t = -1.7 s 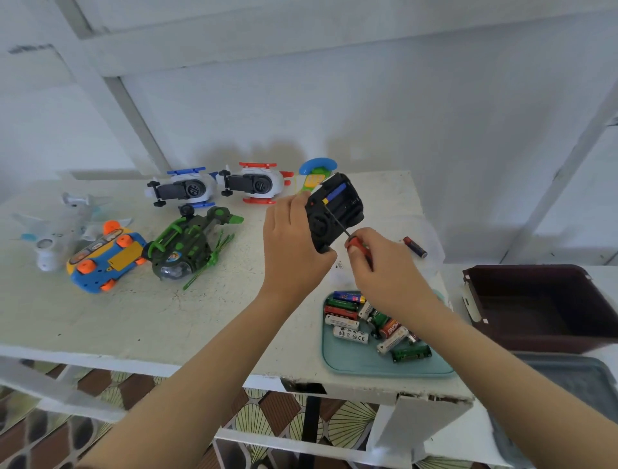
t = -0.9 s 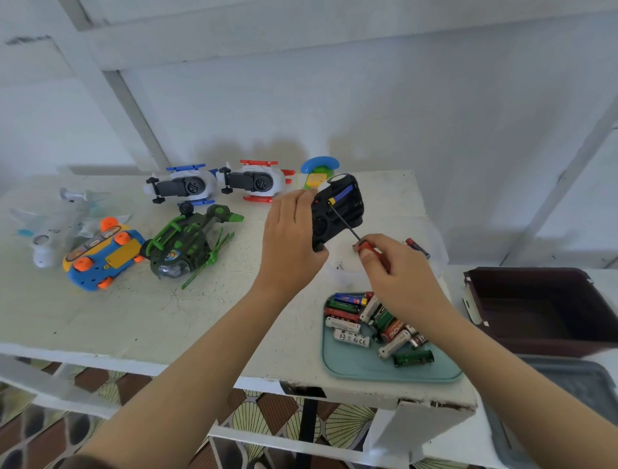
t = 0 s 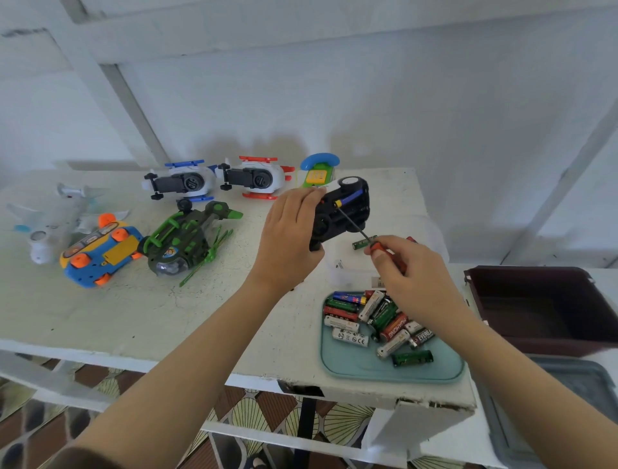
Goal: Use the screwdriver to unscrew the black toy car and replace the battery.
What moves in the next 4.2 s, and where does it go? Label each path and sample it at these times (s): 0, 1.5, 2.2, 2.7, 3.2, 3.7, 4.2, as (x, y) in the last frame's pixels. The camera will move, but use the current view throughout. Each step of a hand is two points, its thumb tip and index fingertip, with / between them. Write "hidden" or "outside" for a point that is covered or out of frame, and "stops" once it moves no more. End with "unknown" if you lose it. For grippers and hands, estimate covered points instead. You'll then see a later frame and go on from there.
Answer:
black toy car: (339, 210) (277, 204) (235, 287) (240, 295) (244, 299) stops
red-handled screwdriver: (375, 248) (341, 275) (302, 314) stops
blue and yellow battery: (350, 197) (362, 250) stops
white battery with black lettering: (350, 337) (350, 337) (350, 337) (341, 335) (297, 300) (253, 266) (248, 273)
left hand: (310, 240)/(314, 194) (277, 241)/(247, 199) (267, 311)/(210, 294) (255, 308)/(216, 299) (256, 316)/(203, 267) (268, 323)/(218, 262) (270, 324)/(223, 264)
right hand: (376, 246)/(365, 255) (339, 274)/(332, 282) (289, 292)/(316, 297) (327, 342)/(338, 324) (301, 320)/(310, 324) (244, 252)/(244, 247) (237, 258)/(239, 250)

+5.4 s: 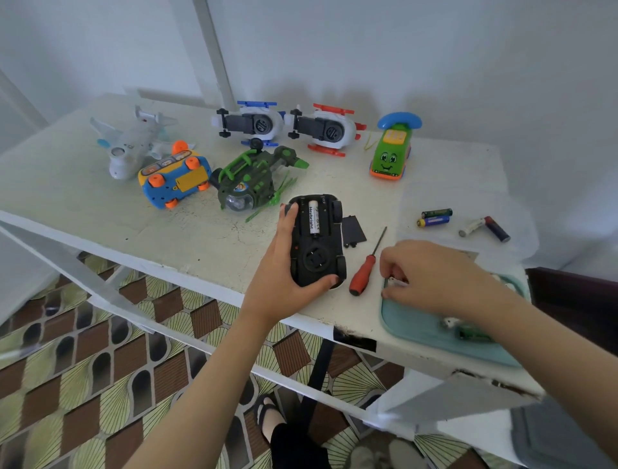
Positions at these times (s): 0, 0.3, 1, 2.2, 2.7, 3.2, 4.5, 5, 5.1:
white battery: (395, 283) (397, 286) (394, 267) (324, 217) (324, 217) (324, 217) hidden (321, 212) (321, 211)
red battery: (403, 277) (403, 277) (403, 277) (403, 277) (403, 277) (398, 273) (301, 211) (304, 216) (304, 217)
right hand: (379, 281)/(382, 274) (386, 274)/(387, 271) (390, 261)/(385, 255) (318, 235)/(333, 188) (326, 224)/(331, 196) (391, 268)/(405, 267) (314, 230)/(299, 232) (302, 233)/(317, 183) (303, 232)/(318, 186)

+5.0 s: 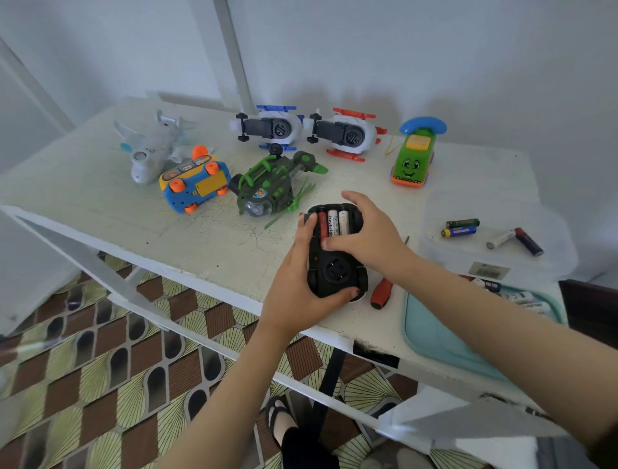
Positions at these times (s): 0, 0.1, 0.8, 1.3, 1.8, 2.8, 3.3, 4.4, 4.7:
black toy car: (336, 251) (336, 251) (317, 243) stops
white battery with black lettering: (333, 223) (333, 223) (309, 220) (309, 220) (309, 221) (309, 220) (309, 221) hidden hidden
white battery: (344, 222) (343, 222) (320, 219) (319, 219) (319, 219) (320, 219) (319, 219) hidden hidden
red battery: (323, 224) (323, 225) (300, 223) (300, 224) (299, 224) (300, 223) (300, 224) hidden hidden
black battery cover: (373, 244) (373, 244) (373, 244) (367, 243) (370, 246) (379, 233) (346, 178) (310, 215) (310, 216)
left hand: (356, 287)/(313, 209) (357, 287)/(314, 208) (342, 271)/(290, 208) (342, 270)/(290, 207) (344, 271)/(290, 208) (342, 271)/(292, 209) (342, 271)/(291, 208) (343, 273)/(306, 211) (341, 272)/(304, 213)
right hand: (322, 243)/(338, 191) (323, 241)/(339, 193) (358, 208)/(372, 217) (359, 222)/(370, 219) (365, 221)/(370, 219) (377, 209)/(383, 208) (364, 177)/(360, 170) (324, 214)/(346, 206) (326, 215)/(349, 208)

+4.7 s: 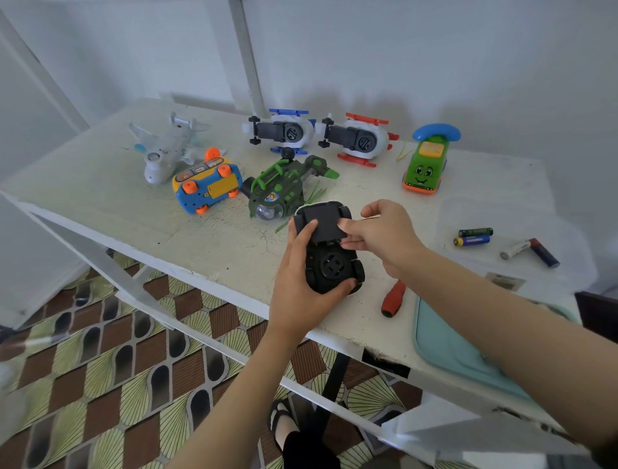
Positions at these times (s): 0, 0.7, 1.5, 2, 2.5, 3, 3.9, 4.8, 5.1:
tiny screw: hidden hidden hidden hidden (393, 260) (391, 259) hidden hidden (338, 243)
right hand: (338, 220)/(361, 214) (333, 224)/(351, 227) (366, 216)/(358, 221) (381, 244)/(381, 245) (391, 243)/(390, 246) (387, 242)/(385, 246) (344, 230)/(346, 238) (334, 228)/(338, 237) (339, 235)/(337, 242)

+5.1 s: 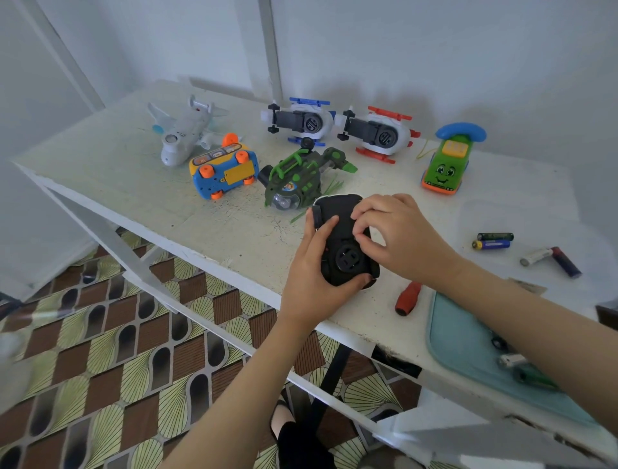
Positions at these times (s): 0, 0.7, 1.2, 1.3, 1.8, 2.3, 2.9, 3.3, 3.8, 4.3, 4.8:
red-handled screwdriver: (409, 296) (409, 296) (409, 296) (409, 296) (409, 296) (409, 296) (409, 298) (397, 211) (378, 200) (384, 202) (380, 209)
right hand: (358, 229)/(355, 237) (355, 230)/(354, 235) (354, 233)/(351, 238) (355, 234)/(352, 238) (352, 237)/(355, 219) (367, 228)/(379, 208) (403, 301)/(380, 292) (393, 218)/(380, 187) (386, 197)/(380, 175) (393, 196)/(389, 173) (372, 201)/(361, 172)

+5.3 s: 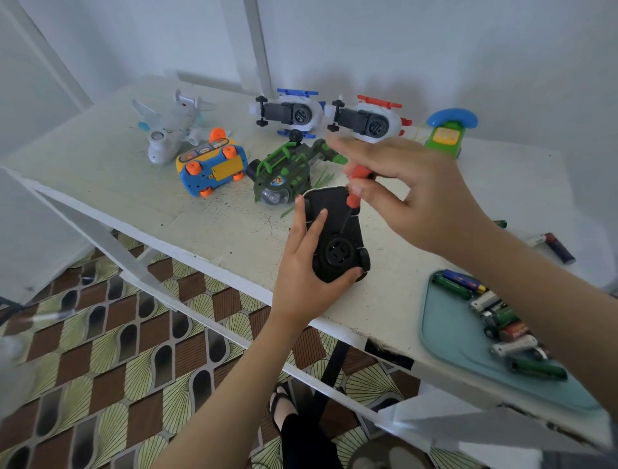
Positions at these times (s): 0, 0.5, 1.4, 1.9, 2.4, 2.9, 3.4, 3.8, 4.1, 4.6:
red-handled screwdriver: (355, 192) (362, 189) (366, 197) (367, 188) (375, 183) (379, 187) (366, 195) (362, 189) (368, 191) (371, 188)
right hand: (351, 176)/(334, 133) (370, 166)/(344, 123) (361, 182)/(337, 137) (373, 159)/(344, 117) (370, 163)/(367, 109) (359, 176)/(355, 152) (352, 177)/(340, 149) (372, 150)/(347, 121) (364, 160)/(351, 153) (382, 171)/(362, 126)

